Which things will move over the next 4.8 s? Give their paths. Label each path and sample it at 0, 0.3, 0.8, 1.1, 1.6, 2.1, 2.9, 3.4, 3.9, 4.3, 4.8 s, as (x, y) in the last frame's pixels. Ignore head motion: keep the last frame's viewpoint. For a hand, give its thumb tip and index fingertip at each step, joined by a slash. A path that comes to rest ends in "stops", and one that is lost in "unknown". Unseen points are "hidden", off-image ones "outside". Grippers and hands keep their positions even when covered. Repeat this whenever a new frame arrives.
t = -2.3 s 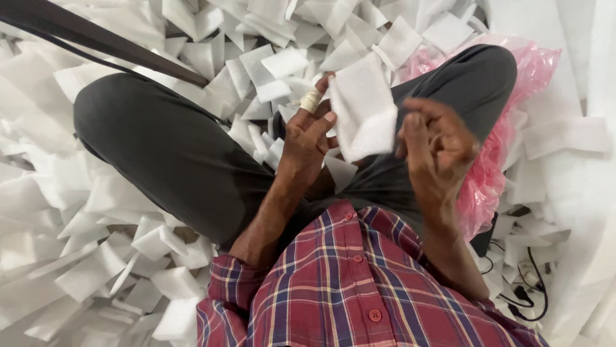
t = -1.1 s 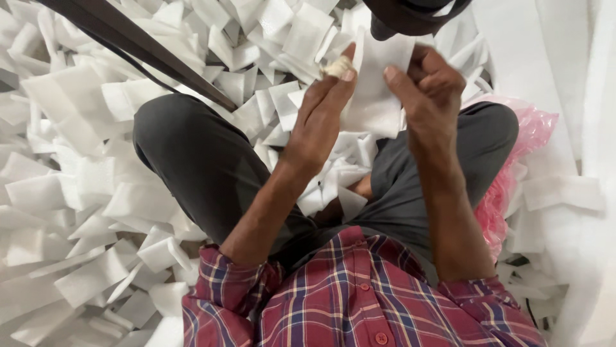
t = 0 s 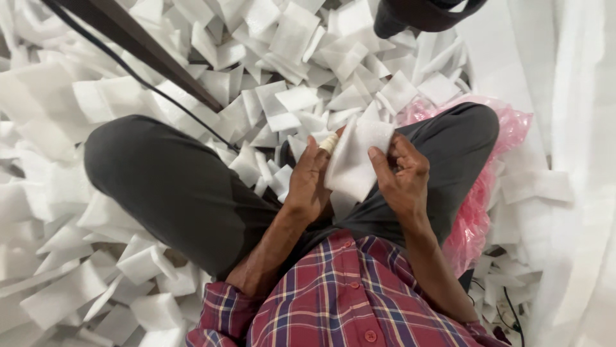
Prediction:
white foam corner piece: (358, 157) (374, 155) hidden hidden hidden hidden hidden hidden hidden hidden hidden
folded white foam piece: hidden hidden hidden hidden hidden (339, 95) (343, 96) (376, 106) (417, 70) (423, 63) (371, 103)
white foam square: hidden hidden hidden hidden hidden hidden hidden hidden (345, 144) (342, 118) (329, 107)
left hand: (309, 139)/(345, 131) (317, 137)/(351, 136) (305, 134)/(317, 131) (297, 132)/(305, 130) (313, 148)/(296, 140) (320, 143)/(308, 134) (286, 134)/(278, 127) (319, 150)/(313, 136) (344, 156)/(348, 135) (319, 113)/(321, 101) (301, 101)/(311, 97)
right hand: (373, 149)/(374, 137) (394, 152)/(416, 113) outside (446, 31)/(446, 23) (375, 114)/(377, 96) (352, 129)/(347, 114) (349, 130)/(353, 114) (375, 91)/(377, 100) (441, 71)/(425, 69) (433, 63)/(425, 66) (378, 105)/(358, 87)

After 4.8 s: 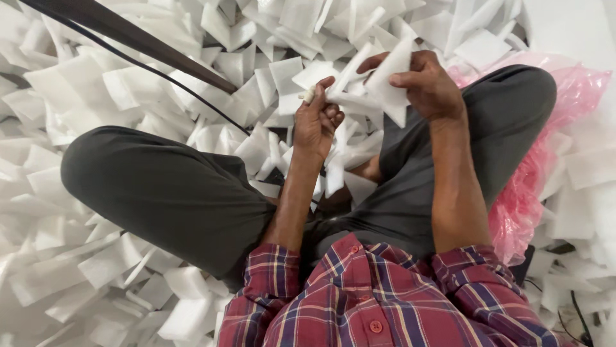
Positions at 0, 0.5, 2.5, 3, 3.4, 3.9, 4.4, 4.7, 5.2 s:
folded white foam piece: (391, 82) (376, 79) hidden hidden hidden (382, 63) (384, 82) (367, 86) (362, 97)
white foam square: (348, 89) (339, 63) hidden hidden hidden (297, 81) (326, 72) (329, 74) (336, 100)
left hand: (316, 85)/(330, 79) (311, 71)/(343, 62) (417, 67)/(411, 47) unknown
right hand: (395, 84)/(374, 65) (380, 81)/(356, 68) (393, 45)/(400, 47) unknown

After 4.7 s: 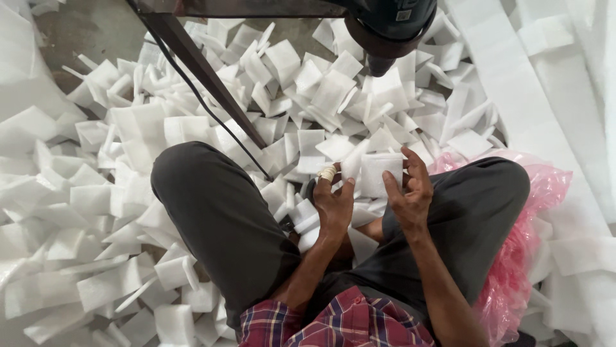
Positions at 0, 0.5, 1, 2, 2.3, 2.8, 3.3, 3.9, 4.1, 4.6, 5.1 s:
folded white foam piece: (381, 174) (375, 183) (369, 182) (396, 188) (395, 188) (398, 185) (403, 170) (414, 101) (405, 103) (429, 169) (462, 191)
white foam square: (352, 163) (354, 183) (348, 178) (370, 182) (369, 185) (370, 185) (375, 170) (382, 106) (378, 108) hidden hidden
left hand: (350, 181)/(341, 166) (340, 179)/(346, 166) (353, 181)/(347, 151) (371, 190)/(367, 152) (374, 195)/(367, 158) (328, 181)/(367, 158) (325, 165)/(375, 140) (328, 86)/(384, 65) (331, 94)/(347, 82) (384, 156)/(404, 138) (421, 178)/(435, 154)
right hand: (387, 176)/(403, 150) (384, 181)/(385, 160) (372, 180)/(385, 155) (399, 190)/(419, 161) (399, 188)/(417, 160) (401, 182)/(419, 156) (406, 167)/(428, 139) (417, 91)/(439, 63) (406, 91)/(428, 62) (429, 167)/(455, 142) (463, 191)/(490, 168)

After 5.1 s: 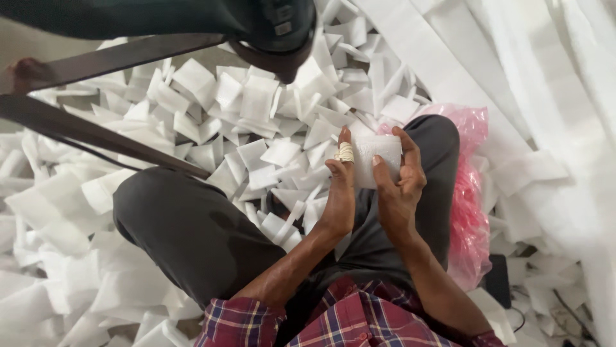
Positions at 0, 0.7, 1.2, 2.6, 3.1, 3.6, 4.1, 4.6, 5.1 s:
folded white foam piece: (376, 159) (404, 172) (398, 160) (347, 173) (336, 167) (310, 107) (347, 145) (358, 157) (344, 152)
white foam square: hidden (372, 170) (360, 143) (321, 176) (312, 174) hidden hidden hidden hidden
left hand: (332, 163)/(344, 132) (326, 177)/(366, 127) (359, 165)/(354, 127) (317, 182)/(311, 149) (290, 194)/(303, 169) (247, 111)/(265, 78) (345, 168)/(315, 126) (360, 180)/(331, 135) (341, 176)/(310, 132)
right hand: (378, 159)/(394, 129) (415, 177)/(437, 138) (400, 209)/(410, 189) (347, 165)/(351, 139) (329, 156)/(325, 137) (299, 90)/(294, 66) (341, 136)/(344, 117) (362, 138)/(358, 130) (364, 135)/(347, 125)

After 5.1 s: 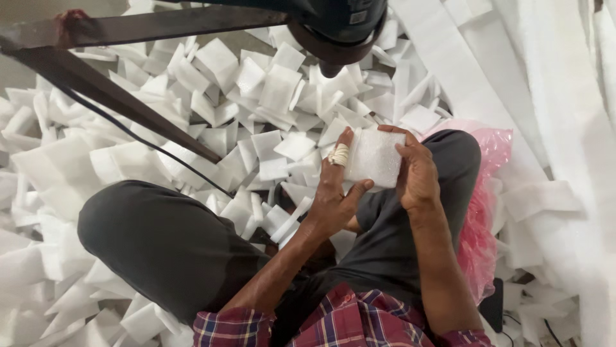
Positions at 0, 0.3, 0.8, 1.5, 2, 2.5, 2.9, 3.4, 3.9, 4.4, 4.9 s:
folded white foam piece: (375, 158) (345, 132) (338, 95) (366, 152) hidden hidden hidden hidden hidden hidden hidden
folded white foam piece: hidden hidden hidden hidden hidden hidden (348, 145) (381, 117) (378, 103) (435, 139) (433, 178)
white foam square: hidden hidden hidden hidden hidden hidden hidden hidden (341, 183) (372, 163) (393, 174)
left hand: (369, 182)/(345, 132) (333, 157)/(314, 131) (318, 141)/(308, 113) (324, 168)/(331, 158) (220, 133)/(223, 120) (252, 124)/(254, 119) (282, 130)/(286, 131) (329, 184)/(321, 179) (328, 196)/(329, 186) (367, 165)/(377, 130) (400, 179)/(396, 134)
right hand: (399, 144)/(381, 129) (361, 124)/(364, 103) (356, 127)/(352, 127) (387, 175)/(385, 160) (476, 23)/(477, 16) (351, 143)/(359, 118) (357, 143)/(350, 128) (395, 111)/(400, 95) (399, 118)/(401, 77) (445, 140)/(462, 104) (441, 184)/(464, 147)

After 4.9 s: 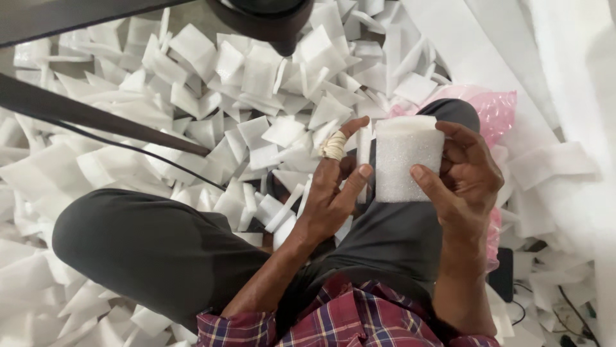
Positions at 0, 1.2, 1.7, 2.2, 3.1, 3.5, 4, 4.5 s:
folded white foam piece: (408, 159) (384, 162) (378, 162) (374, 159) (341, 154) (336, 140) (317, 76) (351, 151)
white foam square: (364, 159) (349, 162) (344, 154) (344, 157) (312, 161) (308, 147) hidden hidden
left hand: (370, 164)/(364, 116) (342, 164)/(349, 132) (343, 164)/(339, 129) (349, 169)/(338, 130) (290, 159)/(307, 125) (262, 153)/(297, 115) (234, 84)/(268, 53) (312, 155)/(314, 121)
right hand: (416, 165)/(439, 123) (389, 173)/(415, 135) (387, 162)/(404, 125) (383, 165)/(403, 126) (343, 159)/(354, 122) (339, 143)/(347, 106) (315, 71)/(324, 26) (347, 152)/(358, 118)

